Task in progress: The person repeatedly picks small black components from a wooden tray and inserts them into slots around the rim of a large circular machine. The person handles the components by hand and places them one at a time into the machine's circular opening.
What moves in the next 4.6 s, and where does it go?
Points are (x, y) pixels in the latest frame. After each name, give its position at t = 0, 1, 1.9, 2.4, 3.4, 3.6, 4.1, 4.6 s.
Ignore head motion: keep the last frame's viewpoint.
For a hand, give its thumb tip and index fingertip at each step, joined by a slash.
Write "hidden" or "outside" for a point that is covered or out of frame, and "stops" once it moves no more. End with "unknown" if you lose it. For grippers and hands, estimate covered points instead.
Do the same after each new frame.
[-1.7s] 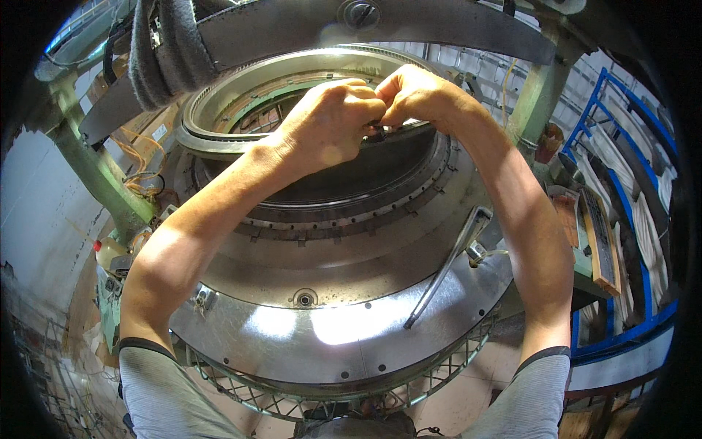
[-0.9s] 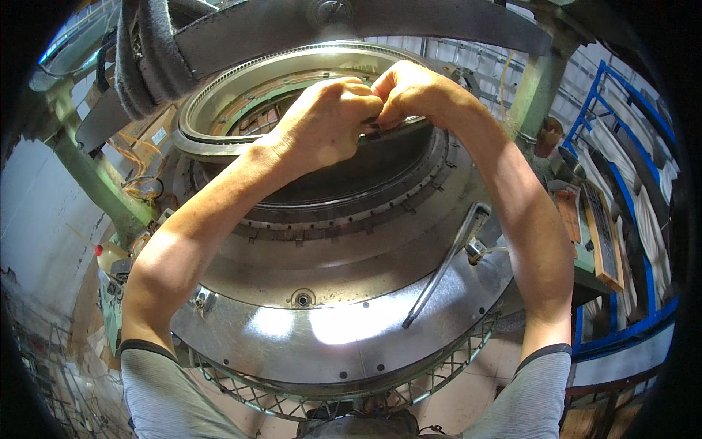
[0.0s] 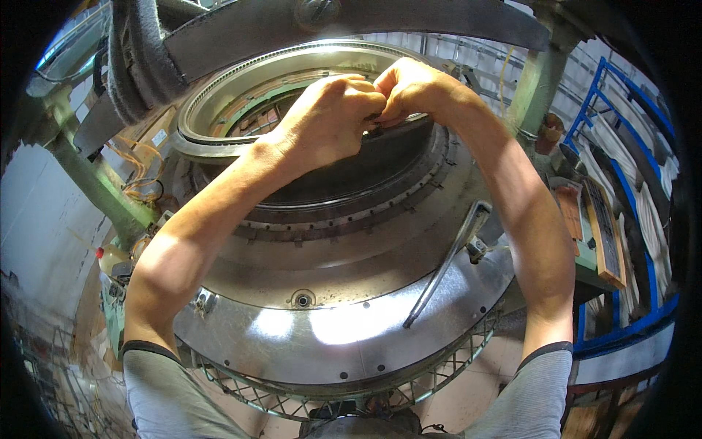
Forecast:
left hand: (364, 118)/(372, 115) (364, 123)/(373, 115) (372, 119)/(379, 112) (346, 131)/(349, 97) (310, 127)/(309, 105) (321, 134)/(318, 113) (335, 128)/(329, 112) (345, 126)/(334, 112)
right hand: (376, 119)/(369, 114) (381, 120)/(379, 112) (388, 112)/(379, 106) (374, 135)/(377, 118) (335, 146)/(337, 133) (340, 145)/(341, 128) (356, 148)/(347, 121) (360, 146)/(349, 120)

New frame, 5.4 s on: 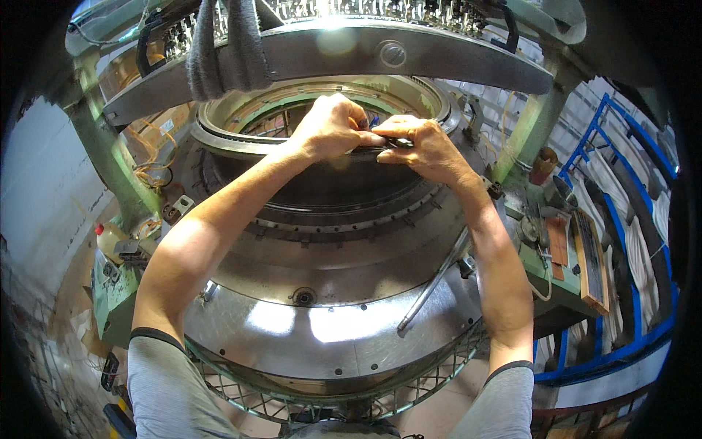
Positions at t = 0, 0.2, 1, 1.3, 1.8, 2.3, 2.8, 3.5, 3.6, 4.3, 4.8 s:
left hand: (377, 142)/(363, 132) (375, 143)/(361, 135) (378, 139)/(369, 126) (388, 135)/(377, 123) (385, 138)/(377, 122) (315, 142)/(321, 130) (301, 129)/(304, 117) (459, 368)/(469, 335) (496, 364)/(502, 339) (574, 321)/(576, 308) (585, 272)/(586, 266)
right hand: (378, 162)/(371, 134) (380, 163)/(374, 136) (381, 161)/(373, 131) (402, 157)/(402, 122) (434, 265)/(436, 253) (451, 297)/(454, 298) (459, 315)/(463, 312) (603, 308)/(603, 306) (602, 294)/(604, 286) (589, 279)/(587, 268) (591, 278)/(589, 270)

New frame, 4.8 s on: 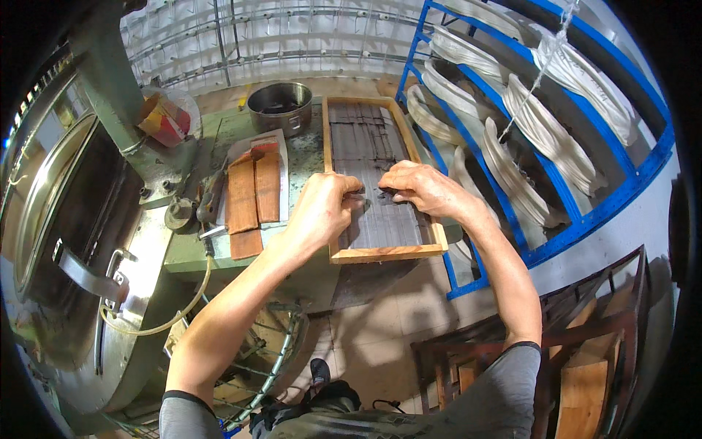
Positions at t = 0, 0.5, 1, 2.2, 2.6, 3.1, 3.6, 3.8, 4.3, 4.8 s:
bunch of small dark metal components (sinkers): (375, 195) (375, 180) (374, 167) (382, 177) (279, 274) (97, 370) (70, 345) (66, 326) (64, 331) (64, 331)
left hand: (355, 201)/(358, 188) (369, 184)/(372, 162) (377, 184)/(367, 153) (372, 177)/(369, 166) (269, 289)/(260, 278) (97, 380)/(90, 374) (69, 356)/(66, 351) (67, 336)/(62, 329) (63, 343)/(60, 332) (63, 343)/(61, 333)
right hand: (398, 196)/(384, 186) (399, 194)/(383, 185) (395, 185)/(380, 174) (388, 187)/(389, 187) (284, 285)/(271, 263) (99, 382)/(91, 363) (72, 350)/(69, 336) (65, 333)/(63, 320) (66, 331)/(59, 324) (68, 333)/(59, 325)

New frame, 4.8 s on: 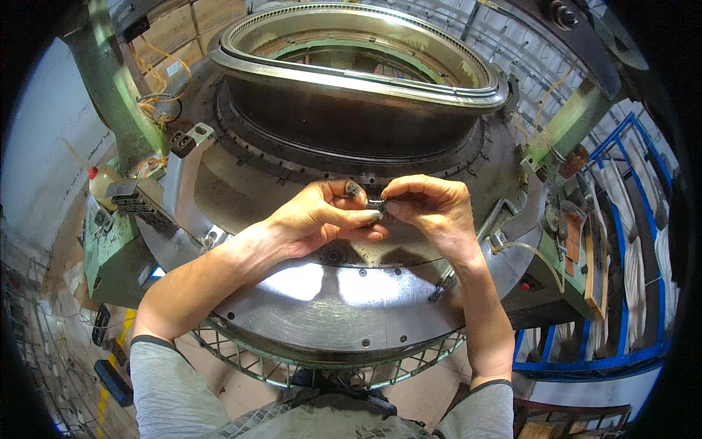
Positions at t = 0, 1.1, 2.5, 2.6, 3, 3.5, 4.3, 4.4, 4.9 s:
bunch of small dark metal components (sinkers): (374, 205) (369, 198) (368, 195) (366, 194) (370, 197) (368, 193) (370, 194) (369, 191) (366, 196)
single thin dark metal component: hidden hidden hidden hidden hidden hidden hidden (378, 196) (402, 95)
left hand: (367, 220)/(362, 202) (365, 209)/(354, 194) (362, 190)/(362, 180) (359, 186)/(362, 180) (364, 189)/(367, 187) (356, 181)/(359, 182) (365, 192)/(365, 183) stops
right hand: (389, 214)/(385, 194) (361, 227)/(370, 186) (372, 211)/(375, 199) (372, 210)/(375, 199) (381, 207)/(381, 202) (383, 201)/(382, 199) (379, 200)/(380, 200) (384, 199)/(382, 200) (405, 106)/(410, 110)

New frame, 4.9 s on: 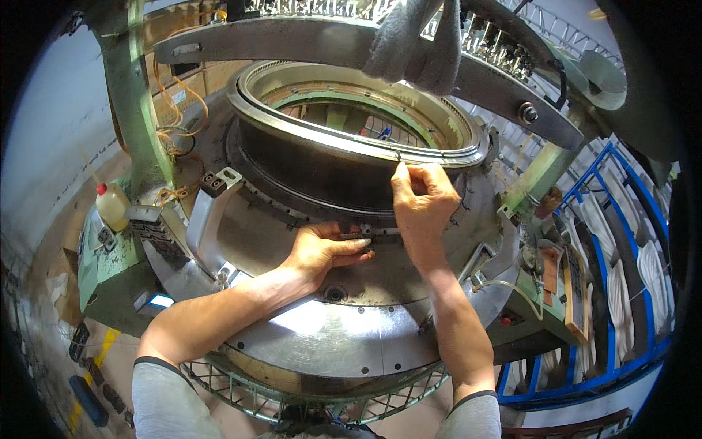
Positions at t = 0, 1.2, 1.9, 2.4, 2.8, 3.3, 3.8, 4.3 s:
bunch of small dark metal components (sinkers): (363, 244) (365, 250) (368, 252) (355, 261) (354, 269) (348, 256) (357, 255) (361, 246)
left hand: (362, 242)/(362, 231) (364, 248)/(364, 237) (365, 249)/(368, 241) (360, 270)/(362, 235) (355, 283)/(360, 229) (352, 273)/(358, 217) (358, 261)/(353, 252) (360, 255)/(359, 223)
right hand: (401, 168)/(405, 171) (392, 161)/(401, 158) (368, 271)/(368, 242) (359, 279)/(356, 254) (353, 300)/(346, 257) (357, 260)/(356, 252) (360, 262)/(362, 244) (356, 267)/(362, 226)

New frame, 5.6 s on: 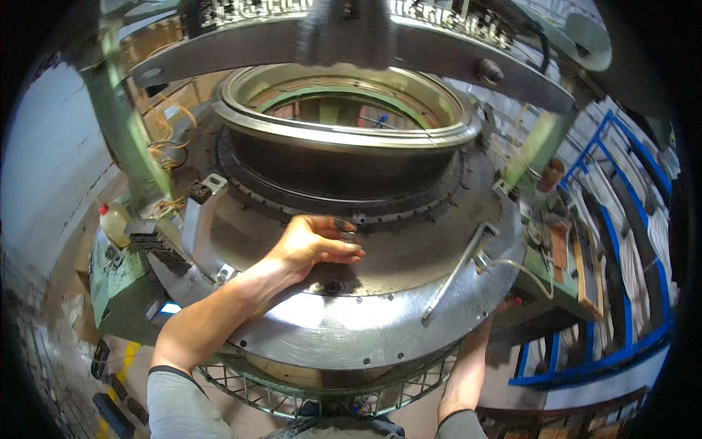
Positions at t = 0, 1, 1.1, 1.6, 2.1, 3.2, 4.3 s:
bunch of small dark metal components (sinkers): (349, 238) (353, 244) (354, 243) (355, 244) (363, 250) (363, 252) (314, 147)
left hand: (353, 247)/(351, 231) (357, 254)/(353, 233) (358, 253)/(352, 232) (356, 251)/(348, 235) (364, 263)/(352, 245) (356, 259)/(347, 246) (313, 168)/(312, 154)
right hand: (492, 275)/(503, 271) (499, 287)/(503, 281) (499, 287)/(502, 279) (508, 289)/(504, 278) (412, 280)/(417, 253) (357, 274)/(375, 223) (314, 149)/(313, 137)

